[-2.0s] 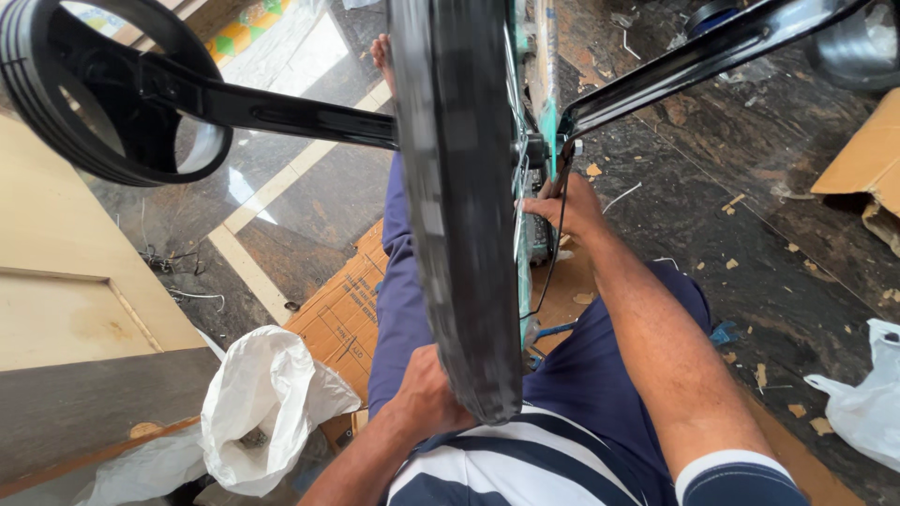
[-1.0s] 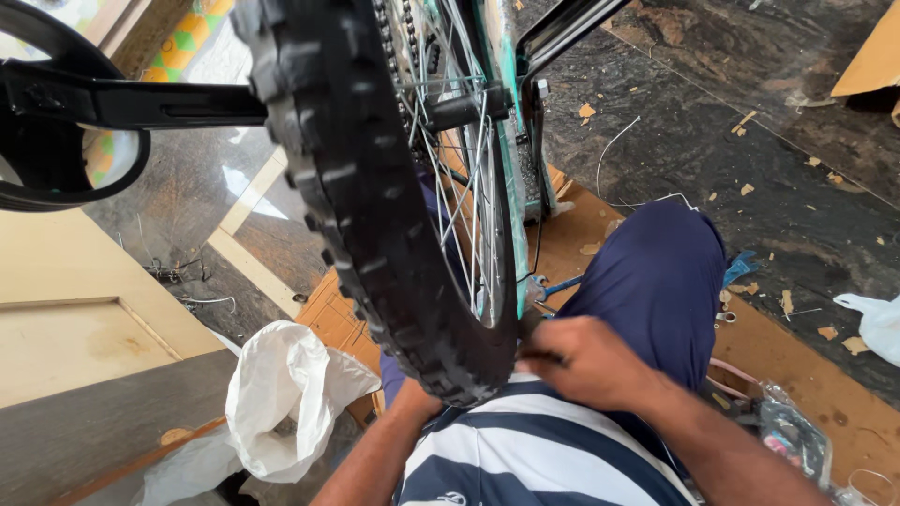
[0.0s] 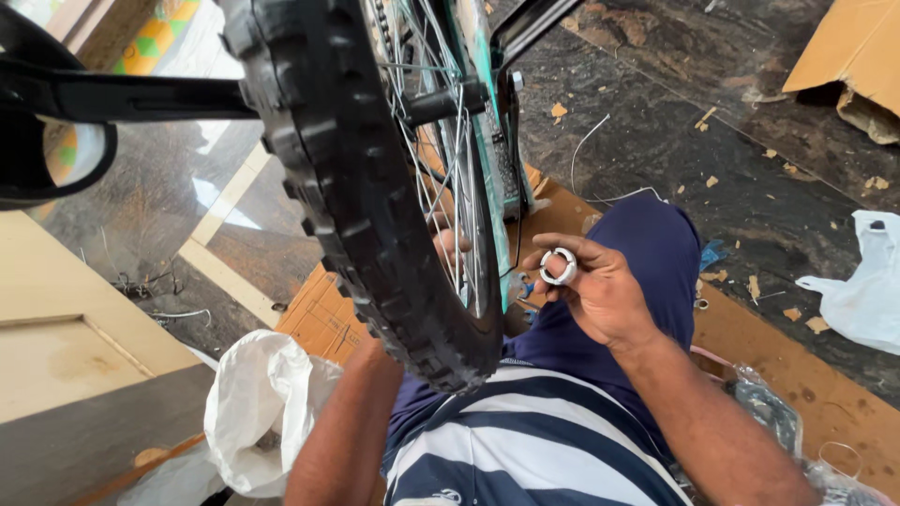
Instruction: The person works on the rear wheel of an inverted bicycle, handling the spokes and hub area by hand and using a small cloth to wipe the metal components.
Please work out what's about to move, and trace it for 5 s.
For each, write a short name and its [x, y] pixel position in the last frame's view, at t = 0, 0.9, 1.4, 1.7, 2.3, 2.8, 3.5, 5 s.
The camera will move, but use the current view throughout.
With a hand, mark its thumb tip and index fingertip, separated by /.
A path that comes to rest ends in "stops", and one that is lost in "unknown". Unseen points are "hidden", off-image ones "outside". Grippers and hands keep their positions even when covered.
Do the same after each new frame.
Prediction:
bicycle wheel with black knobby tire: [366, 169] [360, 170] [340, 170] [342, 170] hidden hidden hidden hidden
silver ring-shaped spoke wrench: [558, 266] [500, 248] [481, 240] [473, 241] [472, 260] [476, 268] [465, 284] [475, 249]
left hand: [458, 253]/[453, 232] [462, 220]/[457, 210] [463, 211]/[459, 204] [461, 210]/[458, 201] unknown
right hand: [553, 264]/[539, 245] [511, 248]/[502, 226] [486, 242]/[480, 227] [470, 253]/[476, 238] [483, 268]/[489, 242] [504, 302]/[502, 279] [502, 346]/[504, 307] [484, 249]/[481, 235]

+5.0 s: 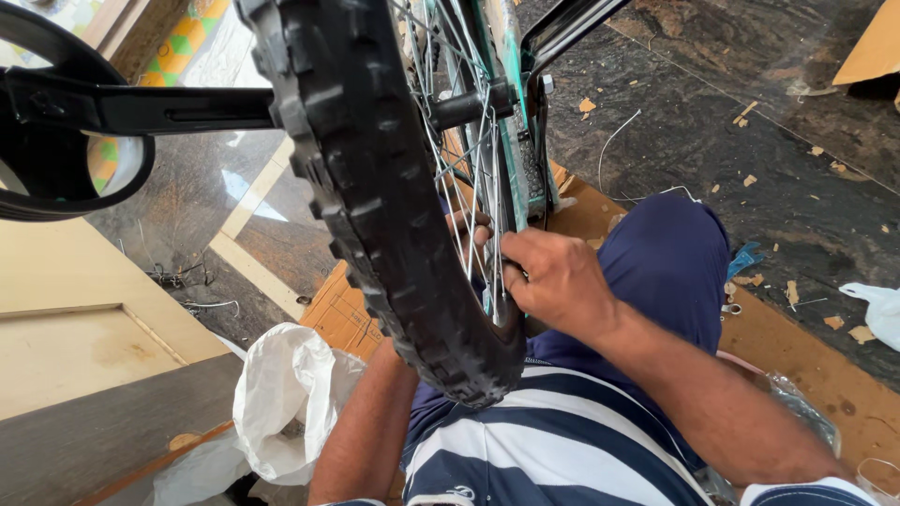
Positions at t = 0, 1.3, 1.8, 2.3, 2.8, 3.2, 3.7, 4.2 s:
silver ring-shaped spoke wrench: [496, 261] hidden [503, 276] [504, 251] [499, 262] [495, 269] [489, 279] [492, 278]
right hand: [506, 262]/[504, 247] [541, 297]/[528, 262] [508, 276]/[506, 253] [507, 252]/[501, 235] [528, 273]/[514, 250] [527, 322]/[525, 279] [531, 337]/[524, 291] [496, 279]/[497, 259]

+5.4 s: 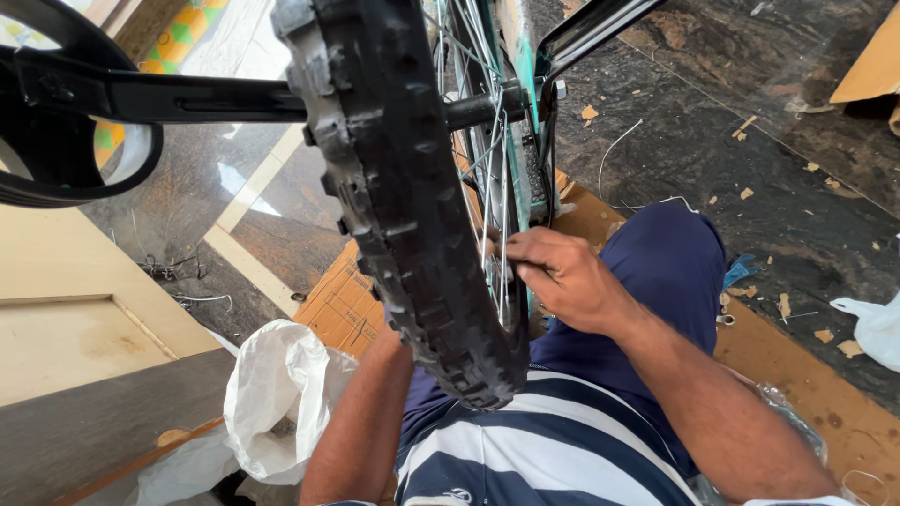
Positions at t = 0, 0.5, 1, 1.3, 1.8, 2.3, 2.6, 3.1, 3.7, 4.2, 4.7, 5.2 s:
bicycle wheel with black knobby tire: hidden hidden [415, 124] [423, 154] [422, 174] [381, 165] [380, 165] [434, 179] [435, 177] [443, 171] [430, 173] [417, 173]
silver ring-shaped spoke wrench: [492, 247] [526, 213] [563, 176] hidden hidden hidden hidden hidden hidden hidden hidden hidden
right hand: [524, 267]/[503, 249] [513, 269]/[493, 249] [565, 203]/[558, 195] [537, 177]/[552, 147] [506, 173]/[523, 172] stops

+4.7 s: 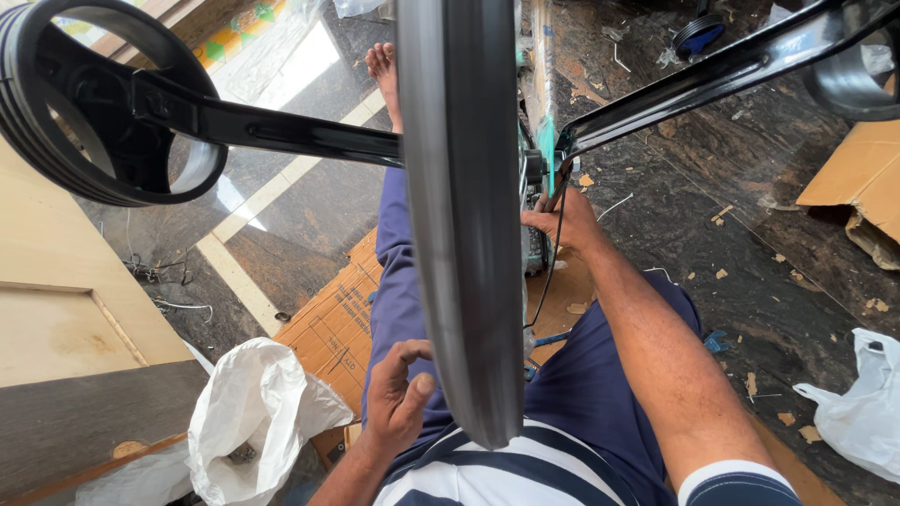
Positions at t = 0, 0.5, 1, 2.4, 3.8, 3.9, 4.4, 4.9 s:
bicycle wheel with black knobby tire: [464, 211] [459, 211] [453, 214] [449, 211] [442, 203] [434, 206] [423, 212] [432, 208]
silver ring-shaped spoke wrench: hidden hidden hidden hidden hidden [586, 244] [539, 294] [522, 295]
left hand: [428, 379]/[439, 356] [443, 430]/[454, 371] [492, 448]/[473, 359] [499, 416]/[493, 380] [458, 296]/[467, 296] [477, 291]/[480, 279] [520, 286]/[491, 229] [511, 288]/[481, 232]
right hand: [519, 220]/[540, 223] [518, 220]/[537, 223] [518, 219]/[537, 224] [514, 215]/[537, 222] [577, 231]/[573, 212] [586, 257]/[582, 235] [547, 300]/[542, 272] [524, 312]/[525, 282]

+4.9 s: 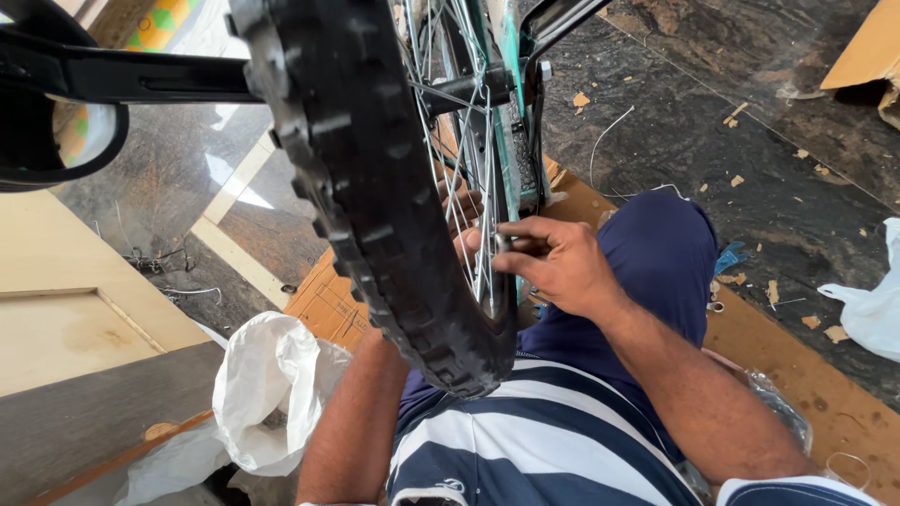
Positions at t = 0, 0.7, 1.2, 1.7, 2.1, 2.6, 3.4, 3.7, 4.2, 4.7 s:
bicycle wheel with black knobby tire: [380, 162] [380, 163] [372, 171] [374, 172] [371, 175] [366, 172] [360, 173] [368, 172] [367, 170] [383, 163]
silver ring-shaped spoke wrench: [496, 243] [489, 247] [525, 246] [495, 267] [489, 264] [488, 261] [486, 255] [484, 266] [478, 280] [485, 267]
left hand: [474, 235]/[443, 182] [473, 247]/[442, 192] [478, 263]/[453, 209] [477, 262]/[451, 211] [474, 260]/[451, 209] [502, 290]/[482, 229] [479, 269]/[453, 223] [483, 273]/[461, 227] [488, 282]/[468, 237] [515, 305]/[501, 257]
right hand: [499, 260]/[499, 229] [472, 256]/[489, 249] [512, 240]/[509, 223] [489, 259]/[490, 247] [501, 271]/[487, 239] [516, 309]/[504, 268] [496, 262]/[476, 239] [495, 272]/[477, 253] [511, 339]/[501, 284] [517, 297]/[505, 256]

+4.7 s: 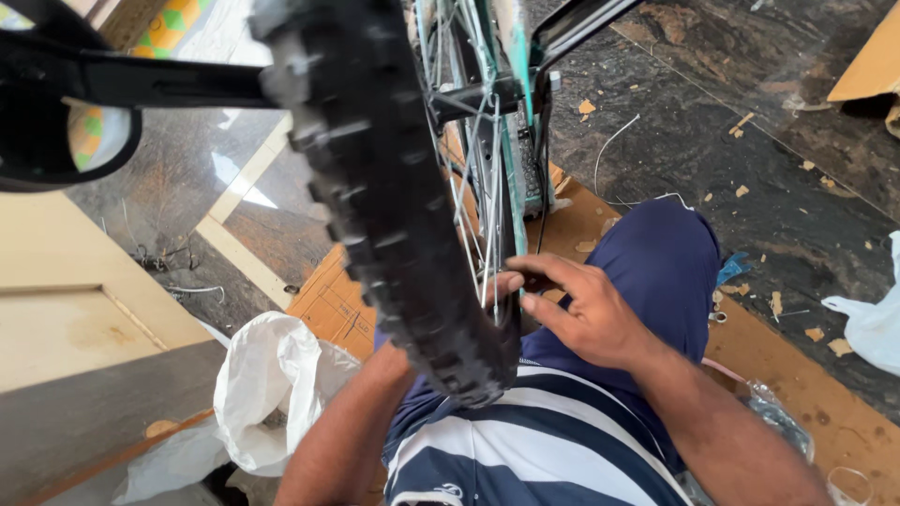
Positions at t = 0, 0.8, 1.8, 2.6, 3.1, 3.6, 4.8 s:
bicycle wheel with black knobby tire: [394, 176] [385, 182] [398, 181] [378, 188] [371, 181] [394, 190] [399, 170]
silver ring-shaped spoke wrench: [493, 280] [503, 261] [489, 252] [492, 277] [495, 285] [493, 294] [527, 235]
left hand: [523, 317]/[509, 269] [481, 256]/[466, 228] [484, 255]/[470, 233] [469, 252]/[455, 234] [514, 300]/[496, 271] [492, 286]/[479, 263] [489, 252]/[476, 246]
right hand: [525, 310]/[513, 269] [498, 253]/[487, 232] [490, 263]/[481, 239] [522, 293]/[505, 265] [519, 312]/[511, 265] [524, 346]/[512, 287] [514, 234]/[512, 216]

